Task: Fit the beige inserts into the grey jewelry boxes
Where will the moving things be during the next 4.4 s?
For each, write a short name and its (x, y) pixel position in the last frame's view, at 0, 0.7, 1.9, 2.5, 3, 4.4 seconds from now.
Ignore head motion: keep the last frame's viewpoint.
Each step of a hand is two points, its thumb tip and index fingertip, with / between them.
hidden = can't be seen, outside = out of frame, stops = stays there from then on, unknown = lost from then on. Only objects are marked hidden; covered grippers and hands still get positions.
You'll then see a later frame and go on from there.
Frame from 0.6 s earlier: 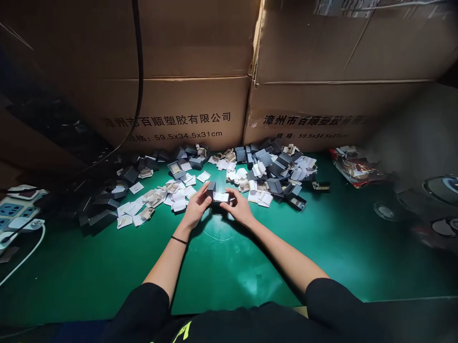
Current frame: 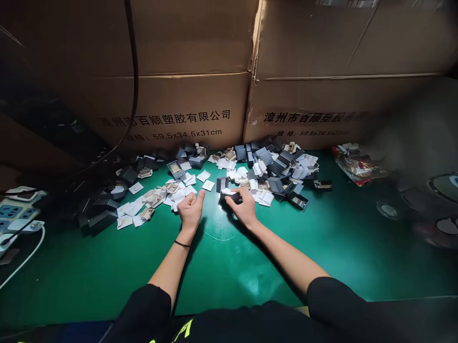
grey jewelry box: (228, 192) (217, 193) (237, 199) hidden hidden hidden
left hand: (207, 193)/(194, 204) (220, 202)/(213, 189) (232, 202)/(236, 190) (281, 147)/(291, 131) (226, 202)/(235, 201) (195, 192)/(200, 185)
right hand: (227, 197)/(230, 194) (222, 202)/(221, 195) (237, 197)/(237, 189) (299, 144)/(295, 150) (238, 185)/(245, 197) (226, 196)/(218, 191)

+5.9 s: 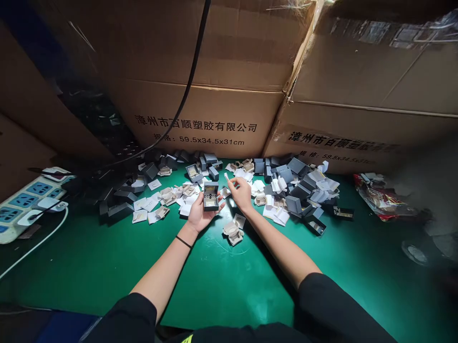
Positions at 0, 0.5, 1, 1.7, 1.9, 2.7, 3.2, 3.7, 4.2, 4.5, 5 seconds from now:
grey jewelry box: (210, 197) (219, 202) (222, 204) (221, 202) (221, 202) (221, 202) (222, 202) (222, 204) (195, 193) (207, 198) (221, 202)
flat square insert: (228, 179) (225, 196) hidden hidden hidden hidden hidden hidden hidden hidden hidden
flat square insert: (230, 187) (230, 187) (230, 187) (230, 187) (230, 187) (230, 187) (230, 187) (230, 187) (230, 187) (224, 192) (237, 197)
left hand: (202, 191)/(215, 190) (213, 194)/(220, 192) (218, 195)/(223, 193) (216, 195)/(222, 194) (218, 195)/(223, 195) (218, 196)/(223, 194) (218, 197)/(221, 197) (218, 197)/(223, 196) (189, 188)/(201, 184) (202, 194)/(214, 190) (215, 198)/(226, 198)
right hand: (229, 182)/(228, 185) (227, 203)/(224, 205) (223, 207)/(224, 212) (223, 204)/(220, 204) (221, 202)/(221, 202) (219, 203)/(224, 205) (218, 204)/(223, 207) (218, 204)/(223, 207) (230, 197)/(228, 198) (226, 194)/(227, 184) (240, 203)/(233, 196)

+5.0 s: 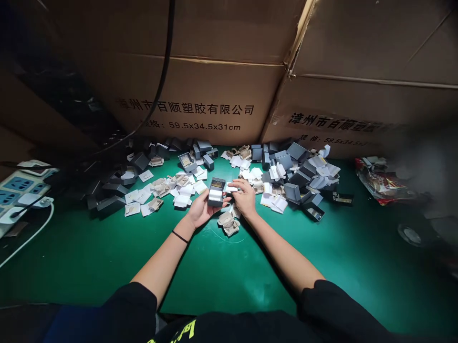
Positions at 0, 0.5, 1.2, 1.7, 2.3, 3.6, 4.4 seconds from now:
grey jewelry box: (216, 192) (212, 190) (220, 190) (220, 194) (221, 196) (210, 186) (207, 188)
flat square insert: (231, 188) (228, 183) (223, 185) (219, 190) (221, 189) hidden hidden
padded ring insert: (228, 224) (228, 224) (228, 224) (228, 224) (228, 224) (226, 226) (232, 192)
right hand: (236, 193)/(229, 186) (232, 187)/(226, 182) (232, 183)/(228, 182) (228, 187)/(223, 186) (228, 188)/(222, 188) (229, 229)/(224, 228) (234, 187)/(235, 188)

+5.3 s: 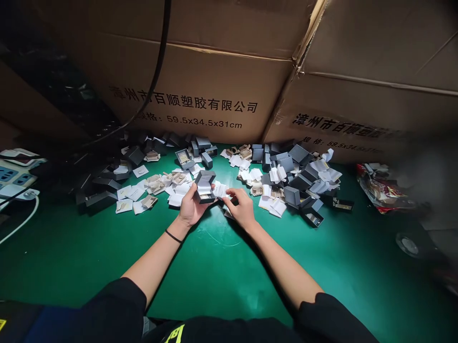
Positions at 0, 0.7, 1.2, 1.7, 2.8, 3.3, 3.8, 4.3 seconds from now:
grey jewelry box: (205, 187) (205, 186) (207, 186) (204, 189) (206, 190) (214, 190) (216, 193) (218, 193)
padded ring insert: (220, 191) (220, 191) (222, 192) (219, 194) (225, 193) (232, 185) (223, 190) (225, 190)
left hand: (196, 183)/(207, 178) (197, 183)/(207, 179) (198, 184)/(210, 180) (199, 185)/(209, 183) (197, 183)/(208, 182) (211, 192)/(209, 176) (217, 200)/(217, 179) (218, 201)/(219, 180)
right hand: (225, 197)/(225, 195) (225, 196)/(225, 196) (224, 199)/(225, 196) (223, 199)/(220, 186) (226, 199)/(224, 187) (231, 190)/(231, 179) (220, 199)/(220, 187) (220, 199)/(222, 187)

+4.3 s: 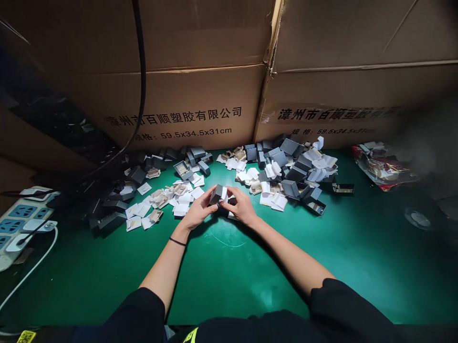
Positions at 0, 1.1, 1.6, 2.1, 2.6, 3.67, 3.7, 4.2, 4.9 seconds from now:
padded ring insert: (225, 193) (222, 200) (221, 202) (221, 204) (221, 206) (225, 200) stops
right hand: (221, 203)/(221, 191) (220, 206)/(221, 201) (221, 209)/(221, 208) (221, 214)/(221, 208) (222, 215)/(221, 209) (224, 204)/(223, 199) (225, 204)/(223, 199) (221, 206)/(221, 201) (225, 207)/(223, 202)

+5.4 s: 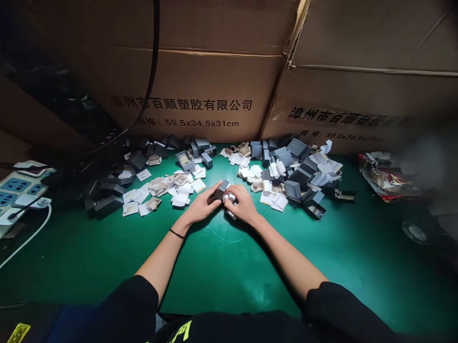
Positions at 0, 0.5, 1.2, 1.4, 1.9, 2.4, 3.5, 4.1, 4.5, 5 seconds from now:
grey jewelry box: (220, 192) (220, 191) (219, 189) (218, 189) (218, 192) (224, 195) (230, 199) (232, 198) (230, 193) (281, 160)
padded ring insert: (228, 197) (228, 197) (220, 196) (220, 196) (221, 198) (224, 204) (230, 207) hidden hidden hidden
left hand: (222, 202)/(223, 183) (219, 197)/(220, 182) (218, 197)/(219, 182) (217, 196)/(218, 182) (212, 192)/(218, 182) (216, 193)/(219, 182) (228, 201)/(225, 205) (227, 207)/(232, 196) (228, 204)/(231, 194) (272, 172)/(279, 161)
right hand: (226, 200)/(223, 196) (224, 198)/(222, 195) (219, 203)/(216, 199) (219, 205)/(215, 198) (234, 190)/(227, 195) (225, 195)/(229, 200) (231, 193)/(232, 192) (229, 203)/(232, 203) (231, 195)/(235, 196) (279, 170)/(277, 159)

